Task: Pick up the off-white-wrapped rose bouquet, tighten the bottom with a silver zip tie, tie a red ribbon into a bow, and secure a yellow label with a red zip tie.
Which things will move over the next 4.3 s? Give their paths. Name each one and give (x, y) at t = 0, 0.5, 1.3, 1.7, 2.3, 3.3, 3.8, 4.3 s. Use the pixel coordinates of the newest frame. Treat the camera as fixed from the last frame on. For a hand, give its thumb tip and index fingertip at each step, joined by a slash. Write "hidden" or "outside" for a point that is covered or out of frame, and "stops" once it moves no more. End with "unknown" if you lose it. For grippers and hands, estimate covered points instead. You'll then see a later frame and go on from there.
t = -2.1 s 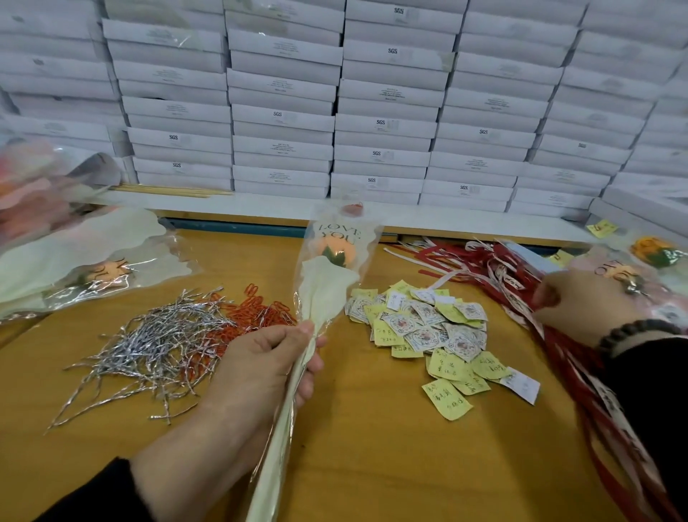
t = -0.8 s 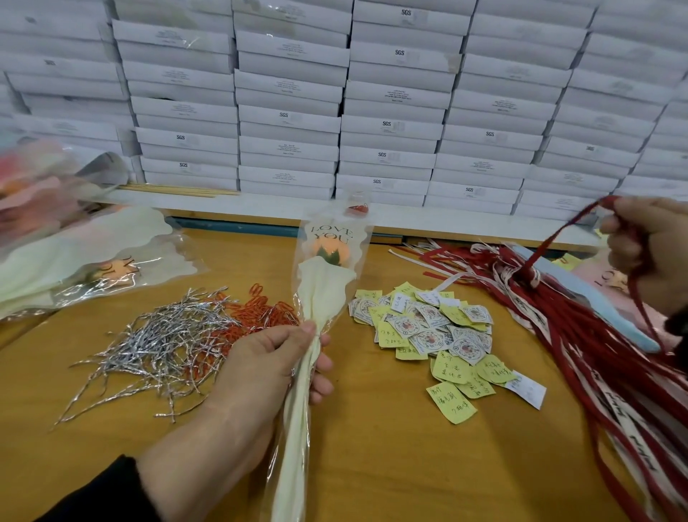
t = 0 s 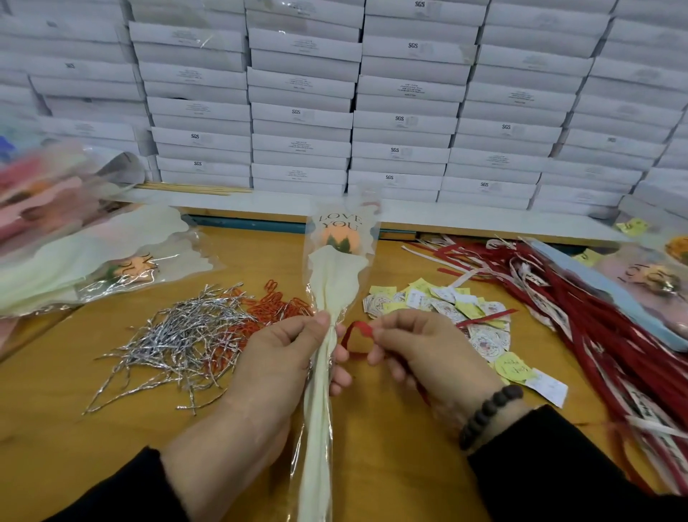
off-white wrapped rose bouquet: (327, 330) (351, 347) (355, 347) (375, 339) (368, 355) (359, 388) stops
red ribbon: (403, 366) (393, 398) (396, 386) (363, 332) (355, 350) (371, 394) stops
left hand: (332, 312)/(350, 332) (353, 327)/(363, 364) (308, 293)/(384, 320) (270, 267)/(281, 259) (324, 321)/(327, 314) (359, 350)/(350, 371) (359, 356)/(370, 360) (362, 349)/(374, 333)
right hand: (372, 331)/(363, 334) (343, 335)/(345, 353) (358, 346)/(360, 357) (371, 334)/(382, 350) (362, 352)/(382, 365) (396, 380)/(397, 380) (461, 295)/(437, 285) (424, 278)/(413, 282)

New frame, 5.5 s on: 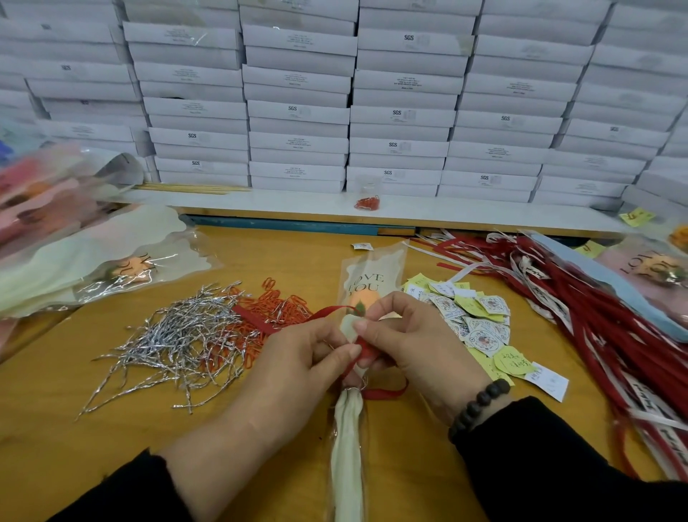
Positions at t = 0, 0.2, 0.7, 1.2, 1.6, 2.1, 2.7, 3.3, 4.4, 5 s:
off-white wrapped rose bouquet: (351, 385) (351, 385) (353, 385) (353, 384) (353, 387) (351, 385) (346, 385) (346, 387) (356, 377) (357, 370)
red ribbon: (367, 394) (365, 395) (341, 374) (341, 367) (342, 372) (361, 358) (363, 364) (362, 372) (356, 377) (356, 369)
left hand: (360, 345)/(358, 359) (348, 331)/(346, 357) (339, 330)/(331, 356) (344, 326)/(334, 359) (352, 342)/(331, 370) (342, 336)/(330, 365) (336, 335)/(327, 362) (334, 336)/(326, 361) (312, 318)/(308, 319) (336, 355)/(333, 362)
right hand: (350, 319)/(361, 321) (366, 297)/(377, 335) (351, 350)/(327, 305) (355, 342)/(324, 303) (346, 360)/(343, 361) (378, 348)/(380, 353) (393, 345)/(401, 347) (427, 337)/(427, 328) (395, 353)/(394, 348) (377, 372)/(379, 376)

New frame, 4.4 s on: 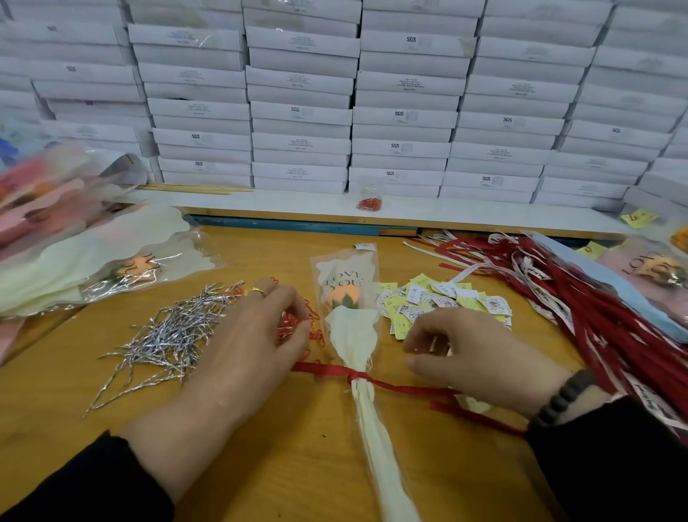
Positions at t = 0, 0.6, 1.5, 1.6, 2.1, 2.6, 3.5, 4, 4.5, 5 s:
off-white wrapped rose bouquet: (359, 376) (360, 369) (351, 373) (346, 373) (346, 368) (341, 380) (343, 378) (341, 380) (344, 378) (347, 378)
red ribbon: (359, 376) (358, 368) (350, 371) (345, 371) (345, 366) (341, 379) (348, 365) (345, 370) (347, 370) (348, 375)
yellow handwritten label: (475, 405) hidden hidden hidden hidden (467, 434) (410, 454) stops
left hand: (316, 317)/(312, 319) (339, 354)/(336, 361) (318, 311)/(324, 303) (316, 311)/(329, 300) (350, 314)/(360, 353) (350, 323)/(325, 377) (369, 359)/(359, 380) (365, 367)/(360, 386) (330, 352)/(322, 369) (306, 360)/(292, 371)
right hand: (398, 352)/(397, 348) (379, 371)/(382, 375) (357, 380)/(367, 386) (351, 384)/(362, 391) (341, 382)/(356, 391) (385, 332)/(389, 360) (352, 362)/(330, 327) (349, 367)/(346, 361) (358, 374)/(369, 381) (378, 384)/(392, 391)

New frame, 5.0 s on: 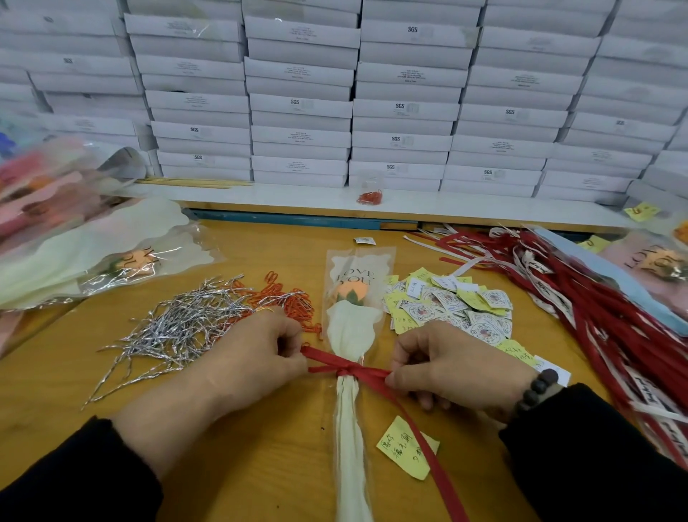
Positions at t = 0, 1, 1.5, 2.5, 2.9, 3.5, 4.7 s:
off-white wrapped rose bouquet: (346, 371) (339, 371) (340, 370) (324, 348) (320, 361) (185, 488) (193, 500)
red ribbon: (347, 368) (338, 366) (343, 371) (329, 359) (323, 370) (145, 478) hidden
yellow handwritten label: (406, 448) (406, 448) (417, 454) (434, 321) (418, 328) stops
left hand: (305, 353)/(291, 364) (288, 338)/(290, 325) (352, 337)/(327, 352) (339, 340)/(316, 341) (336, 370)/(305, 359) (254, 344)/(230, 356) (324, 300)/(321, 303)
right hand: (377, 377)/(391, 384) (382, 379)/(390, 358) (388, 453)/(395, 408) (443, 308)/(443, 307) (423, 272)/(414, 294) (334, 322)/(344, 331) (314, 326)/(320, 349)

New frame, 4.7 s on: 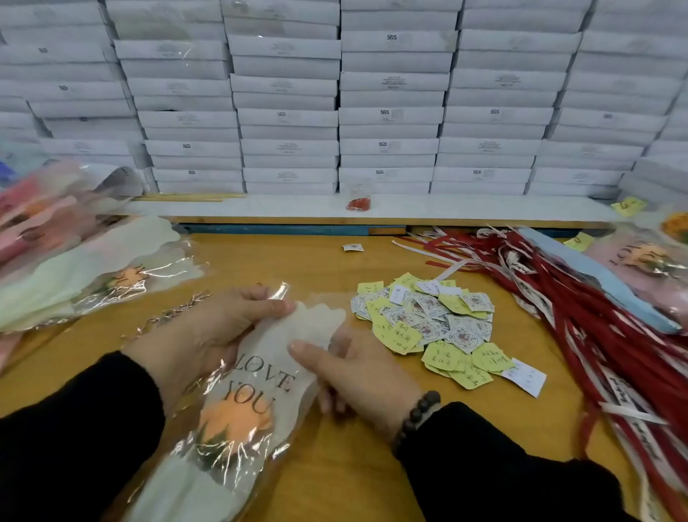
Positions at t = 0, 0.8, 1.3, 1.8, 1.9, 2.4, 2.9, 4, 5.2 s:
off-white wrapped rose bouquet: (167, 511) (199, 500) (198, 505) (198, 501) (198, 503) (200, 504) (197, 497) stops
yellow handwritten label: (399, 336) (398, 328) (293, 291) (309, 306) (309, 308) (307, 316) (313, 342) (311, 340) (307, 315)
left hand: (299, 313)/(299, 315) (314, 317)/(297, 321) (317, 319)/(316, 313) (314, 312)/(321, 315) (307, 292)/(320, 313) (309, 312)/(308, 318) (321, 345)/(313, 348) (319, 343)/(318, 344) (312, 309)/(303, 323)
right hand: (283, 340)/(292, 361) (399, 316)/(409, 315) (304, 281)/(303, 279) (317, 296)/(319, 298) (317, 297)/(320, 299) (317, 293)/(319, 299) (336, 304)/(330, 303) (327, 291)/(327, 290) (352, 271)/(333, 267)

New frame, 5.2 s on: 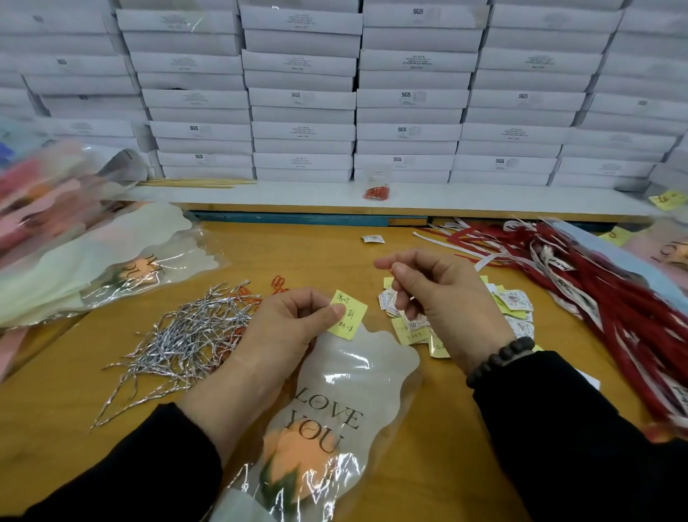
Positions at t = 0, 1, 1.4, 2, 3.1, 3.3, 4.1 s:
red paper clip: hidden (372, 287) (371, 285) (365, 289) (361, 294) stops
left hand: (347, 308)/(342, 324) (350, 311)/(350, 323) (351, 309)/(355, 317) (357, 309)/(362, 312) (354, 309)/(351, 314) (353, 311)/(348, 321) (356, 300)/(355, 317)
right hand: (392, 267)/(372, 262) (371, 276)/(370, 284) (364, 289)/(366, 285) (363, 282)/(366, 279) stops

